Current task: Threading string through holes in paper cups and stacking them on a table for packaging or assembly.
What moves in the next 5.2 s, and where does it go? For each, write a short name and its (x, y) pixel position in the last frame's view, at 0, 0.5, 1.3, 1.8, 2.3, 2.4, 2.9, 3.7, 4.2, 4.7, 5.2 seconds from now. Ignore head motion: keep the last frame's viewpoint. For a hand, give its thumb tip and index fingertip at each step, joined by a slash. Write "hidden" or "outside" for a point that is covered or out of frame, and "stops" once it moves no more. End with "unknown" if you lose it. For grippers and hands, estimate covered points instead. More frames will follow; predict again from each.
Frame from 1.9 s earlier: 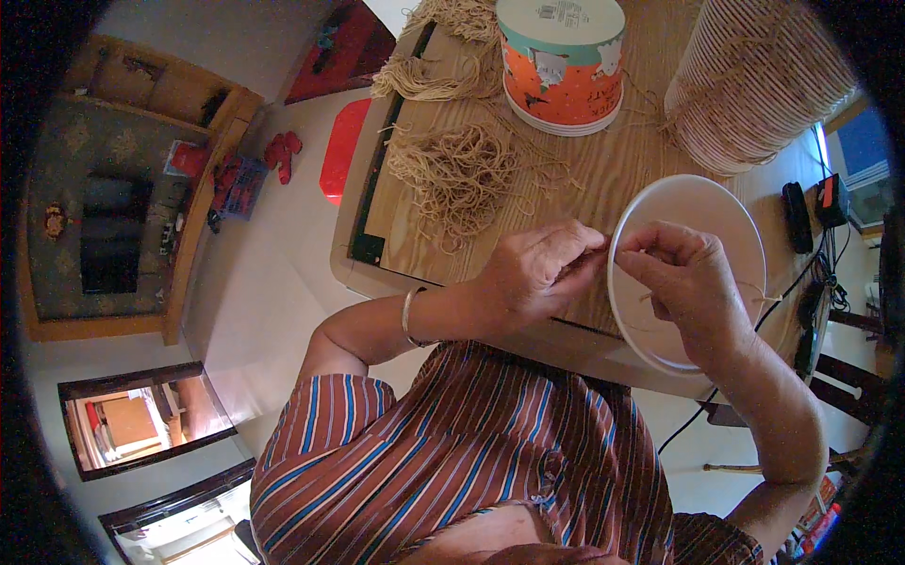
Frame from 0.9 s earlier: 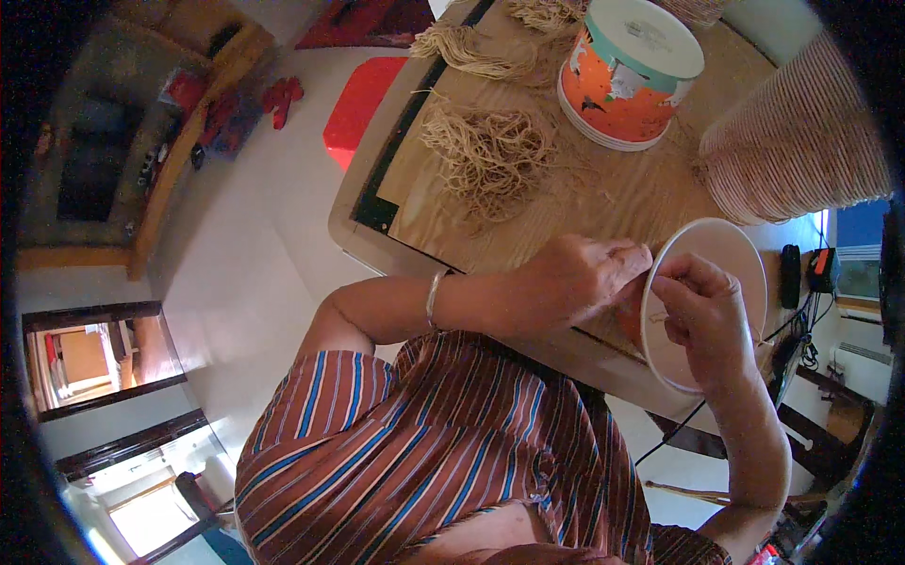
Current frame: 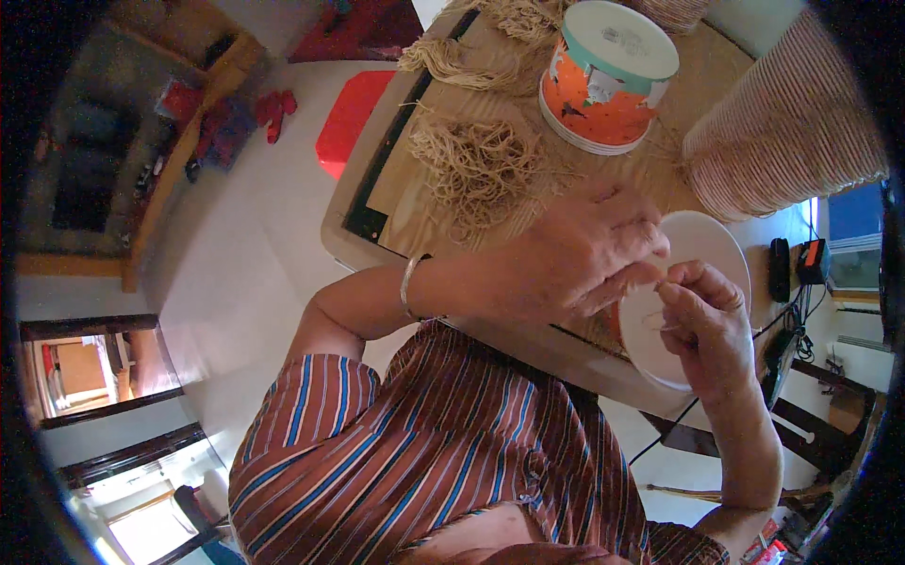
orange paper cup with white interior: (682, 297) (688, 297) (670, 286) (672, 288) (672, 288) (672, 287) (671, 288) (671, 288) (674, 284) (673, 277) (667, 269)
piece of tan string: (659, 282) (648, 280) (632, 271) (615, 273) (611, 272) (611, 272) (607, 269) (599, 264) (586, 237) (628, 249) (655, 227)
left hand: (649, 272)/(660, 249) (638, 279)/(637, 271) (606, 222)/(594, 230) (582, 257)/(588, 241) (585, 265)/(595, 245) (583, 265)/(595, 247) (578, 268)/(590, 247) (579, 269)/(588, 251) (564, 239)/(566, 231) (637, 236)/(650, 227) (664, 226)/(668, 218)
right hand: (670, 284)/(668, 288) (657, 281)/(652, 286) (643, 281)/(637, 283) (624, 281)/(623, 288) (619, 279)/(616, 285) (619, 279)/(616, 285) (617, 276)/(614, 278) (614, 274)/(608, 273) (617, 273)/(613, 267) (620, 267)/(614, 269) (648, 284)/(642, 238)

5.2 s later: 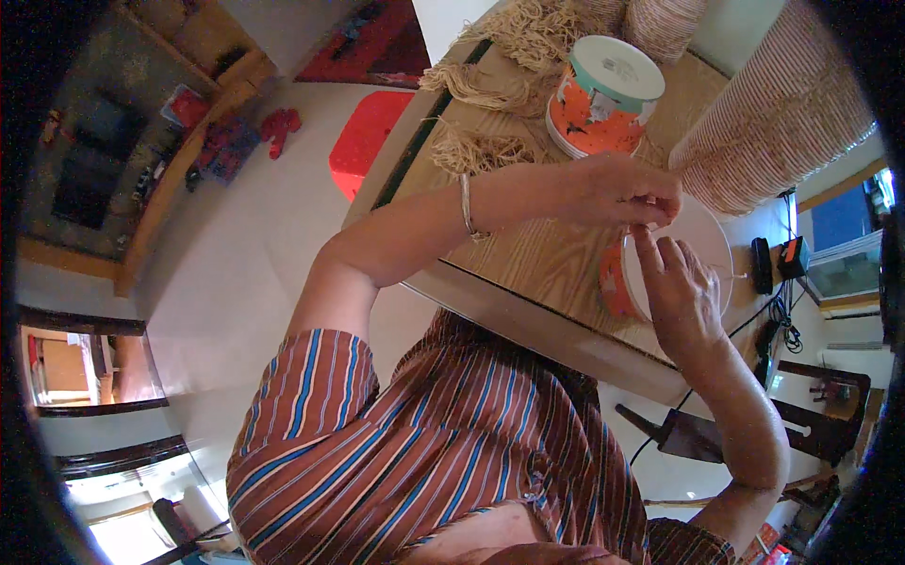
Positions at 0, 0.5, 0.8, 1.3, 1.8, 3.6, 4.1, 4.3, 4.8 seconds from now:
orange paper cup with white interior: (665, 263) (671, 265) (677, 265) (682, 261) (683, 259) (676, 262) stops
piece of tan string: (652, 226) (650, 231) (650, 249) (657, 259) (659, 263) (638, 249) (633, 247) (628, 244) (626, 253)
left hand: (660, 224)/(663, 218) (664, 228)/(670, 219) (633, 248)/(646, 241) (627, 270)/(644, 266) (619, 274)/(632, 267) (628, 253)/(630, 248) (619, 253)/(622, 245) (617, 257)/(622, 240) (612, 256)/(615, 241)
right hand: (648, 279)/(641, 236) (642, 244)/(655, 254) (657, 239)/(658, 261) (658, 234)/(654, 254) (654, 235)/(648, 257) (642, 248)/(641, 253) (644, 250)/(641, 255) (641, 248)/(640, 250) (636, 256)/(633, 254)

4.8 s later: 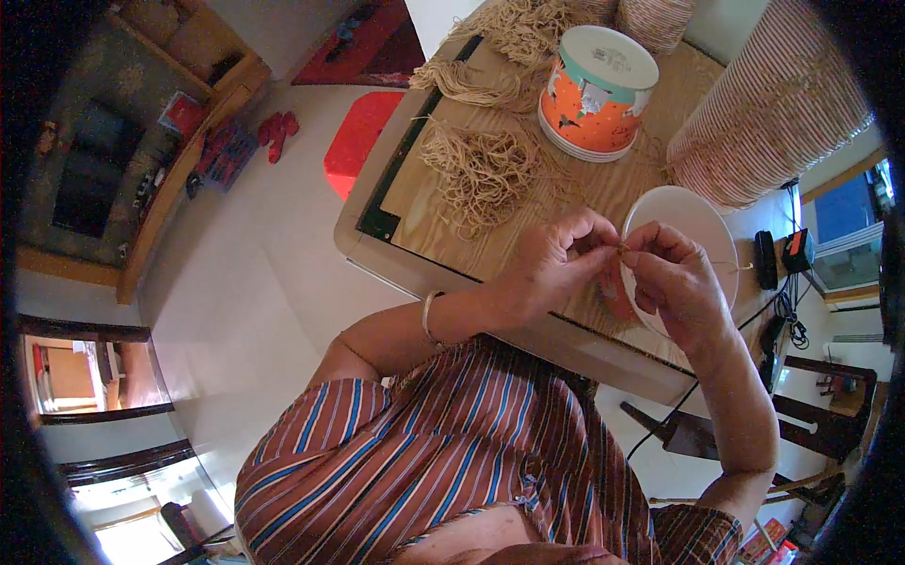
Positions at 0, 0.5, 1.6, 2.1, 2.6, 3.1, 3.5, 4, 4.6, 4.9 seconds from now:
left hand: (608, 254)/(611, 238) (609, 251)/(613, 237) (594, 267)/(594, 255) (598, 264)/(595, 251) (597, 257)/(604, 242) (606, 249)/(608, 229) (578, 237)/(575, 221) (610, 263)/(605, 253) (613, 255)/(612, 246) (616, 256)/(617, 244)

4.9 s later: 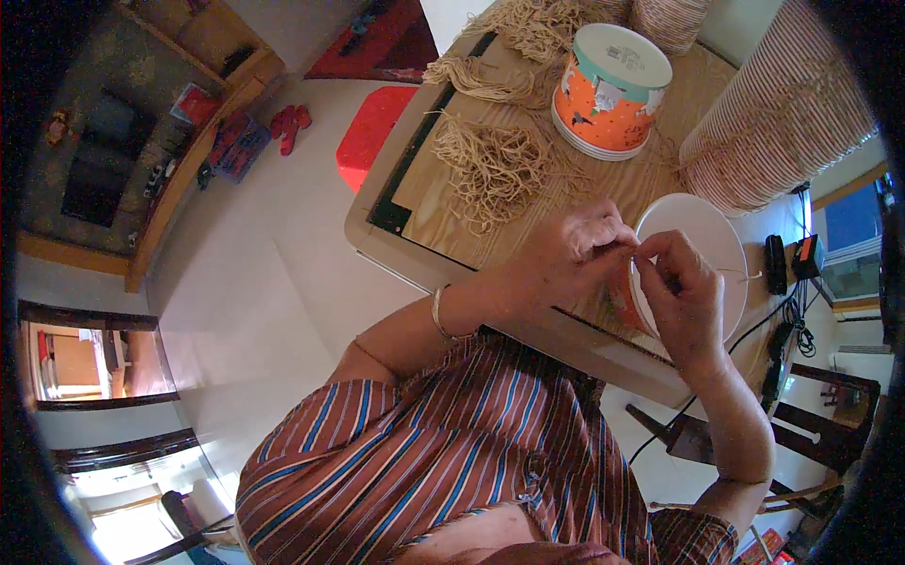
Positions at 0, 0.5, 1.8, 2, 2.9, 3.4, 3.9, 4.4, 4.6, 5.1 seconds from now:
piece of tan string: (635, 251) (636, 251) (642, 255) (641, 253) (651, 260) (649, 251) (657, 265) stops
left hand: (627, 255)/(628, 242) (624, 263)/(629, 248) (636, 251)/(644, 257) (637, 255)/(642, 256) (641, 260)/(639, 261) (643, 255)/(640, 254) (645, 271)/(641, 257) (646, 260)/(643, 251) stops
right hand: (644, 264)/(648, 259) (645, 258)/(652, 259) (652, 270)/(652, 255) (655, 268)/(655, 256) (665, 253)/(657, 258) (654, 265)/(659, 250) (660, 252)/(659, 265) (666, 259)/(659, 260) (658, 267)/(659, 248) (662, 255)/(667, 258)

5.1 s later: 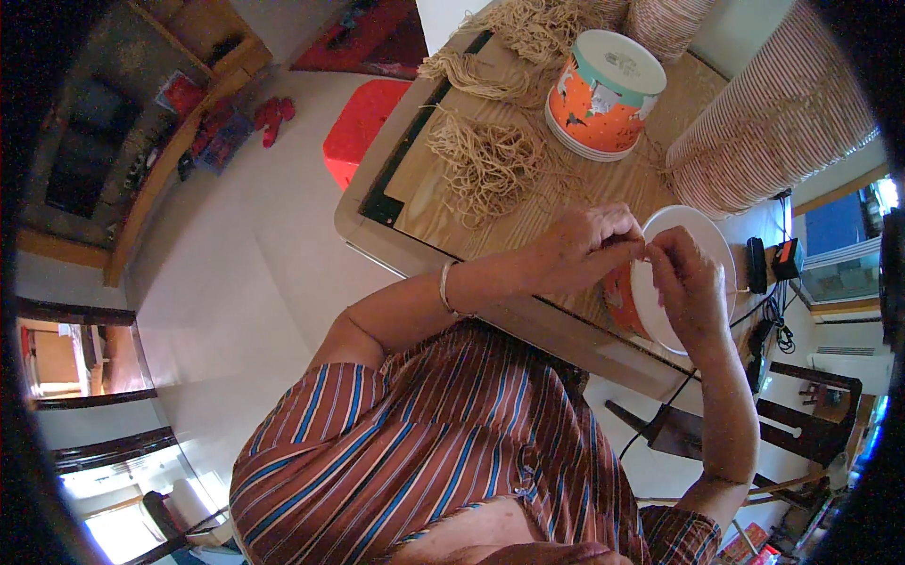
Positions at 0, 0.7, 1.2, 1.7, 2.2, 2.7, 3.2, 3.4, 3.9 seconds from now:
left hand: (636, 256)/(636, 246) (627, 262)/(631, 251) (630, 268)/(635, 252) (625, 263)/(625, 252) (633, 268)/(633, 247) (633, 269)/(631, 255) (635, 275)/(628, 265) (633, 270)/(632, 254) (640, 271)/(643, 262)
right hand: (651, 252)/(655, 254) (659, 248)/(657, 262) (655, 249)/(656, 262) (661, 253)/(660, 267) (660, 253)/(658, 266) (663, 253)/(660, 265) (660, 262)/(662, 270) (662, 260)/(665, 266) (672, 253)/(673, 242)

